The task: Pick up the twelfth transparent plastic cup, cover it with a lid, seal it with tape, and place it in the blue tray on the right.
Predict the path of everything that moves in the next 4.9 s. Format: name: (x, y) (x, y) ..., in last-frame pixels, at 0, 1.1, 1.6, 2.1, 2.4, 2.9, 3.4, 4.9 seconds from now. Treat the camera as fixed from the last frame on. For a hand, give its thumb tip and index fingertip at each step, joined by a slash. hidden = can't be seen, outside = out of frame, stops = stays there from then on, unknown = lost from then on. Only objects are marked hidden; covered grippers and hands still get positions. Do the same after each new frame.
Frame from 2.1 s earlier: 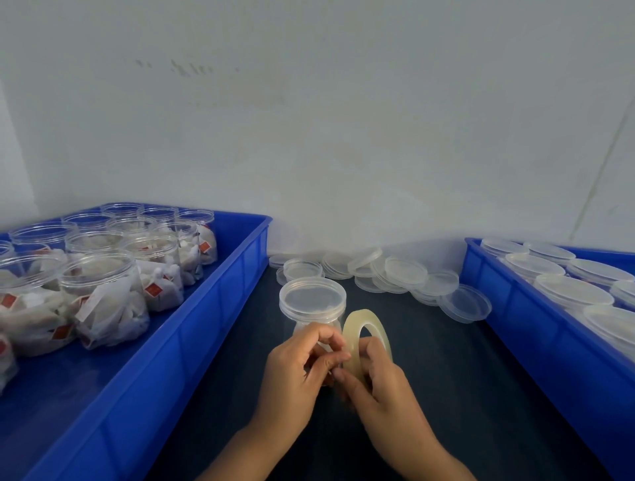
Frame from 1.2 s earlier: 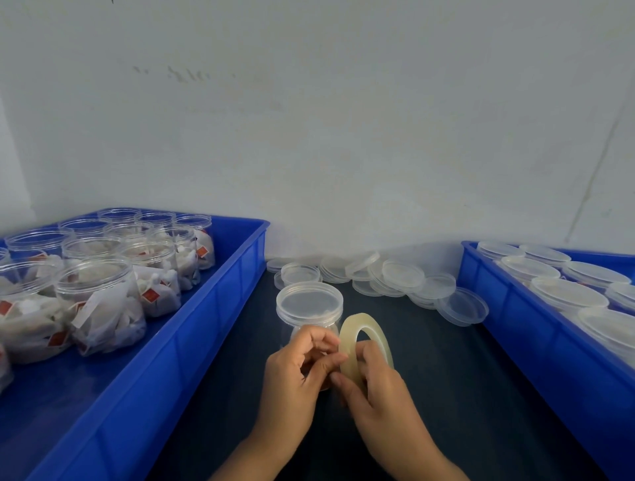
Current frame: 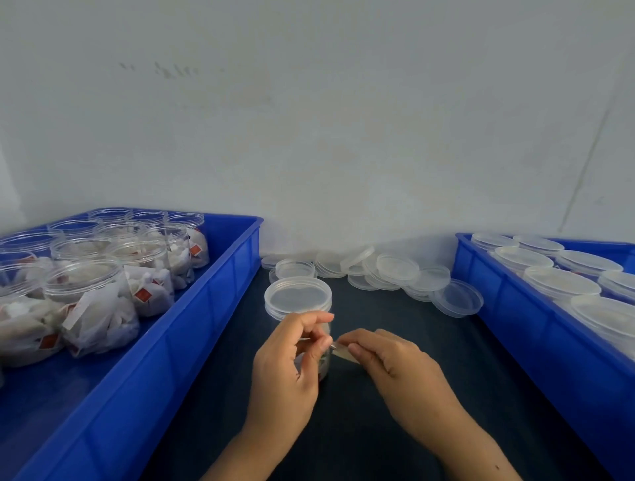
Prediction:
lidded clear plastic cup of tea bags: (301, 329) (301, 329) (301, 329) (298, 333) (309, 343) (330, 357) (326, 356) (324, 358)
roll of clear yellowish tape: (361, 359) (376, 361) (375, 349) (364, 324) (375, 325) (390, 331) (387, 338) (391, 349)
left hand: (324, 338)/(334, 318) (352, 350)/(344, 341) (322, 344)/(316, 335) (330, 342)/(256, 270) (333, 346)/(285, 277) (349, 338)/(316, 273) (343, 318)/(318, 279) (331, 314)/(318, 286)
right hand: (349, 340)/(333, 337) (346, 346)/(348, 350) (359, 337)/(361, 357) (343, 320)/(355, 339) (351, 324)/(362, 336) (355, 308)/(365, 343) (359, 307)/(357, 333) (363, 308)/(357, 331)

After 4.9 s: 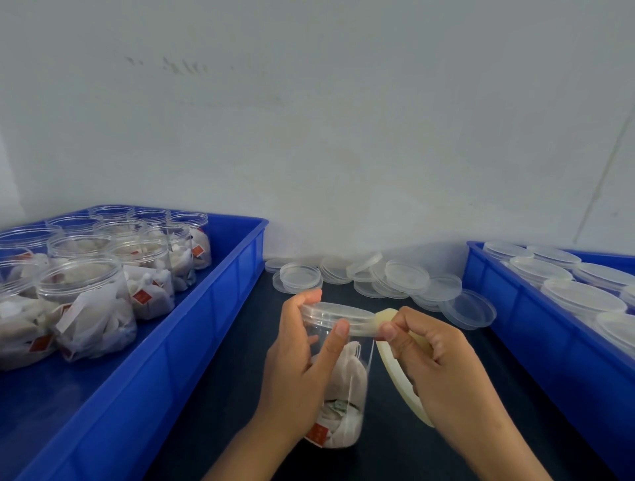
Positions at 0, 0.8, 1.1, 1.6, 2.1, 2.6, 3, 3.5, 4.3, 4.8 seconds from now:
lidded clear plastic cup of tea bags: (336, 375) (332, 375) (332, 376) (334, 372) (327, 370) (323, 371) (330, 381) (323, 370) (331, 382) (324, 376)
roll of clear yellowish tape: (409, 367) (407, 341) (403, 341) (400, 376) (400, 355) (415, 341) (406, 350) (406, 360) (406, 376) (390, 358)
left hand: (344, 327)/(328, 295) (335, 324)/(323, 297) (337, 327)/(325, 296) (328, 321)/(323, 294) (368, 354)/(317, 295) (359, 352)/(322, 299) (351, 355)/(319, 307) (347, 348)/(305, 302) (351, 332)/(331, 316) (374, 357)/(327, 297)
right hand: (379, 321)/(371, 345) (378, 324)/(391, 349) (375, 326)/(387, 351) (369, 329)/(370, 354) (370, 333)/(374, 365) (378, 333)/(376, 352) (382, 337)/(369, 348) (369, 335)/(377, 364) (368, 339)/(358, 301) (363, 338)/(356, 293)

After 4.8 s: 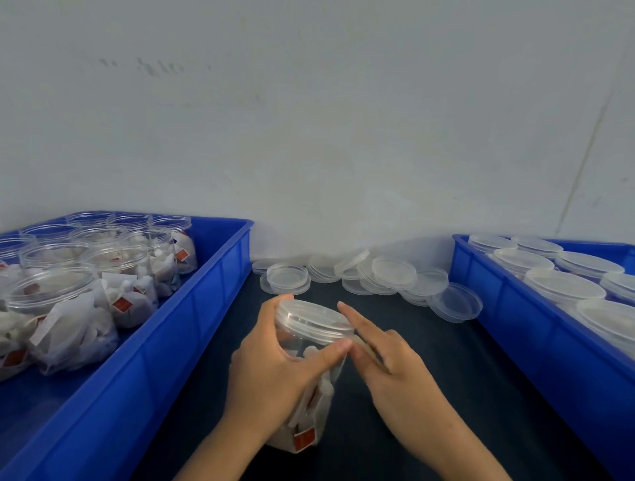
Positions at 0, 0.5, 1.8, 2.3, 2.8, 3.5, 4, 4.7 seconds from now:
roll of clear yellowish tape: (373, 355) (381, 343) (378, 341) (380, 357) (387, 350) (384, 349) (383, 348) (379, 352)
left hand: (354, 355)/(309, 297) (332, 346)/(302, 304) (334, 331)/(301, 313) (328, 339)/(302, 315) (325, 357)/(308, 315) (327, 339)/(296, 310) (327, 353)/(311, 313) (321, 341)/(310, 320)
right hand: (345, 336)/(338, 292) (359, 331)/(355, 299) (344, 334)/(335, 291) (360, 335)/(363, 304) (347, 338)/(342, 303) (341, 336)/(342, 296) (362, 331)/(354, 301) (352, 333)/(339, 297)

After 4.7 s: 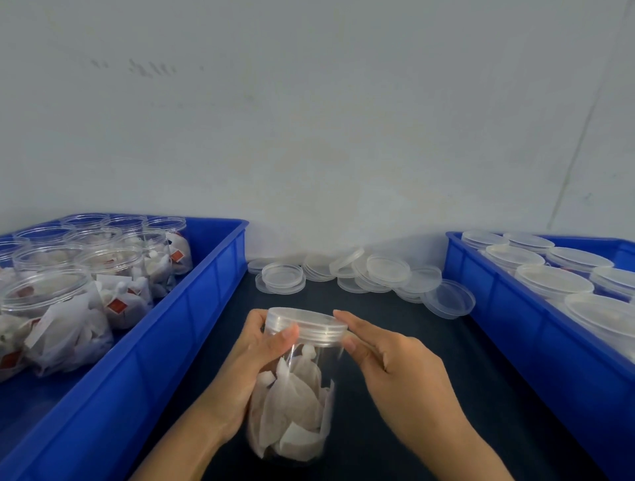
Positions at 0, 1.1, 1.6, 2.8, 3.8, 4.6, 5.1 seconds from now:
lidded clear plastic cup of tea bags: (297, 384) (290, 379) (295, 378) (300, 393) (300, 389) (280, 377) (292, 388)
roll of clear yellowish tape: (370, 348) (371, 347) (369, 349) (366, 346) (364, 344) (357, 352) (376, 344)
left hand: (310, 338)/(303, 318) (316, 357)/(298, 309) (324, 341)/(296, 311) (321, 358)/(301, 313) (321, 352)/(296, 311) (306, 349)/(286, 299) (314, 371)/(301, 315)
right hand: (343, 330)/(331, 295) (347, 334)/(339, 316) (340, 333)/(333, 297) (344, 337)/(340, 291) (341, 335)/(333, 302) (335, 342)/(329, 331) (344, 330)/(340, 312)

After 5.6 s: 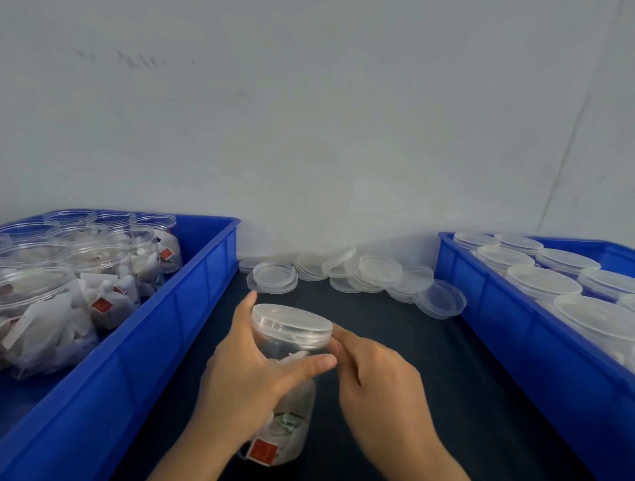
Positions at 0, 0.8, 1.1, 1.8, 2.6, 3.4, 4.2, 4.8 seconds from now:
lidded clear plastic cup of tea bags: (283, 385) (279, 370) (278, 370) (272, 356) (279, 349) (290, 348) (296, 333) (279, 348)
roll of clear yellowish tape: (362, 360) (353, 381) (351, 367) (354, 379) (360, 358) (371, 352) (363, 345) (353, 357)
left hand: (334, 374)/(266, 279) (325, 367)/(287, 293) (331, 365)/(288, 297) (345, 383)/(287, 298) (342, 373)/(296, 290) (356, 381)/(312, 293) (363, 360)/(293, 277) (312, 326)/(264, 287)
right hand: (331, 333)/(316, 308) (324, 367)/(331, 379) (326, 345)/(346, 376) (332, 363)/(351, 386) (355, 349)/(360, 373) (363, 344)/(370, 365) (348, 338)/(357, 356) (317, 356)/(327, 361)

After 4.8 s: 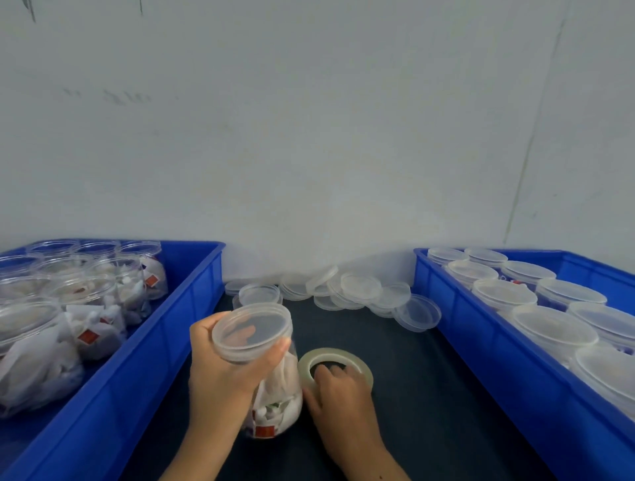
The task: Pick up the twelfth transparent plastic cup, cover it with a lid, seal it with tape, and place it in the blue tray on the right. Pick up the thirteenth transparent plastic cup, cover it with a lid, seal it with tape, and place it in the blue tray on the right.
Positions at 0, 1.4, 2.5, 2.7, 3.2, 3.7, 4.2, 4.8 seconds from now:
lidded clear plastic cup of tea bags: (264, 370) (434, 343) outside outside outside hidden hidden hidden
left hand: (293, 347)/(248, 312) (485, 293)/(405, 271) outside outside outside (607, 336)/(568, 316) (227, 319)/(221, 308) (9, 359)/(3, 336)
right hand: (302, 375)/(311, 378) (463, 291)/(439, 256) outside outside outside (622, 315)/(601, 292) (285, 298)/(279, 274) (37, 346)/(37, 306)

